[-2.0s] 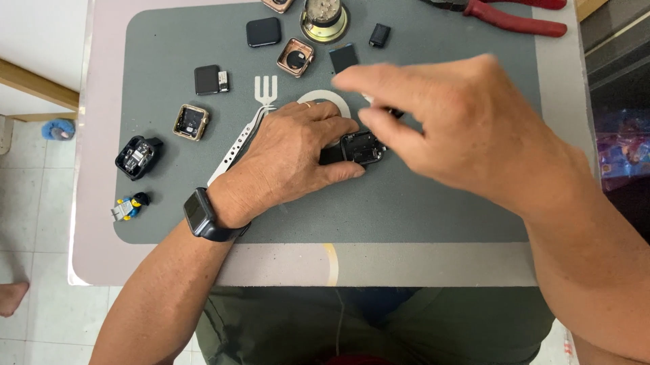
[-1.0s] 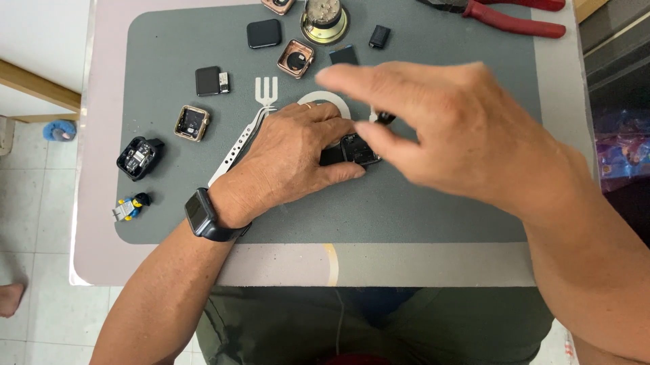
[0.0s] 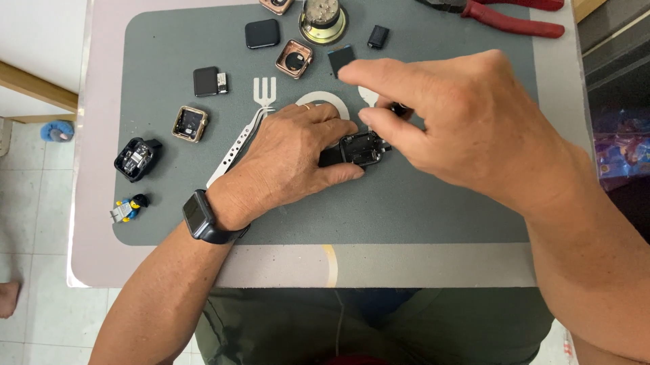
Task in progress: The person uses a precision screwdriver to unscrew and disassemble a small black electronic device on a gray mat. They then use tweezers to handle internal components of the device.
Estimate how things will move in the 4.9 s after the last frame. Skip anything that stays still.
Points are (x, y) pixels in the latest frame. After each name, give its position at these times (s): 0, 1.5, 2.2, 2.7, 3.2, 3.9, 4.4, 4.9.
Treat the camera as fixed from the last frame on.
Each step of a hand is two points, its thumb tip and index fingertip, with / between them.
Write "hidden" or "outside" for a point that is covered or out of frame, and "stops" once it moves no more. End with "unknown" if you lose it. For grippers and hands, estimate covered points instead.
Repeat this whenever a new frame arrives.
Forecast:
black precision screwdriver: (399, 109) (392, 110) (397, 106) (369, 82) (351, 81) (391, 90) (394, 77) (385, 1)
small black opened smartwatch body: (362, 149) (361, 149) (363, 149) (356, 145) (348, 133) (349, 134) (351, 135) (354, 139)
left hand: (361, 172)/(355, 128) (362, 172)/(354, 128) (363, 171)/(357, 128) (354, 165)/(347, 127) (344, 149)/(333, 127) (347, 151)/(341, 122) (355, 158)/(345, 108) (348, 125)/(333, 125)
right hand: (379, 99)/(353, 79) (389, 110)/(332, 70) (371, 94)/(349, 64) (343, 94)/(329, 73) (356, 83)/(300, 73) (399, 69)/(360, 31) (401, 47)/(382, 5) outside

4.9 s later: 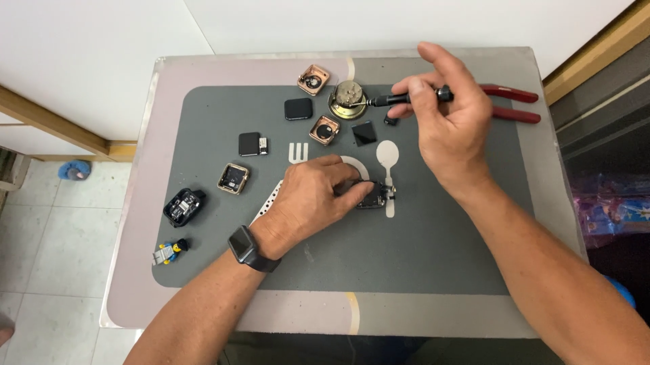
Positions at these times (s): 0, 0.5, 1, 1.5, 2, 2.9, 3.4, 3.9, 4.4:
black precision screwdriver: (403, 98) (408, 92) (414, 94) (414, 93) (412, 94) (464, 160) (487, 167) stops
curved metal tweezers: (269, 201) (269, 201) (269, 201) (269, 201) (269, 201) (269, 201) (284, 200) (442, 270) (490, 225)
left hand: (368, 185)/(355, 184) (370, 187)/(355, 182) (359, 171)/(351, 163) (348, 125)/(346, 104) (364, 95)/(361, 104) (281, 132)/(278, 144) (281, 219)/(276, 199) (410, 303)/(407, 305) (385, 222)/(367, 189)
right hand: (416, 79)/(418, 49) (424, 77)/(430, 46) (436, 79)/(438, 57) (438, 77)/(438, 57) (439, 78)/(437, 57) (478, 192)/(455, 181) (466, 247)/(449, 240) (411, 273)/(379, 250) (454, 230)/(456, 223)

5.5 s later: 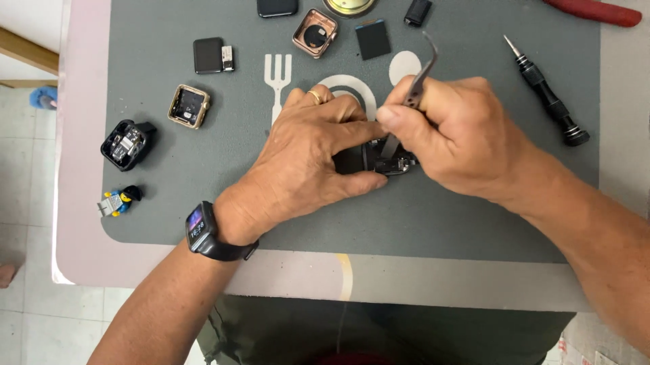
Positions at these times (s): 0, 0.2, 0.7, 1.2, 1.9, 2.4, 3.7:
curved metal tweezers: (409, 103) (417, 87) (412, 97) (417, 85) (426, 84) (420, 92) (436, 81)
left hand: (382, 181)/(391, 132) (385, 176)/(386, 134) (384, 176)/(386, 134) (385, 175)/(384, 132) (393, 168)/(379, 127) (390, 171)/(376, 125) (391, 168)/(376, 122)
right hand: (388, 109)/(397, 119) (393, 91)/(405, 102) (388, 102)/(395, 115) (391, 88)/(400, 99) (399, 86)/(404, 99) (397, 93)/(407, 111) (410, 79)/(414, 84)

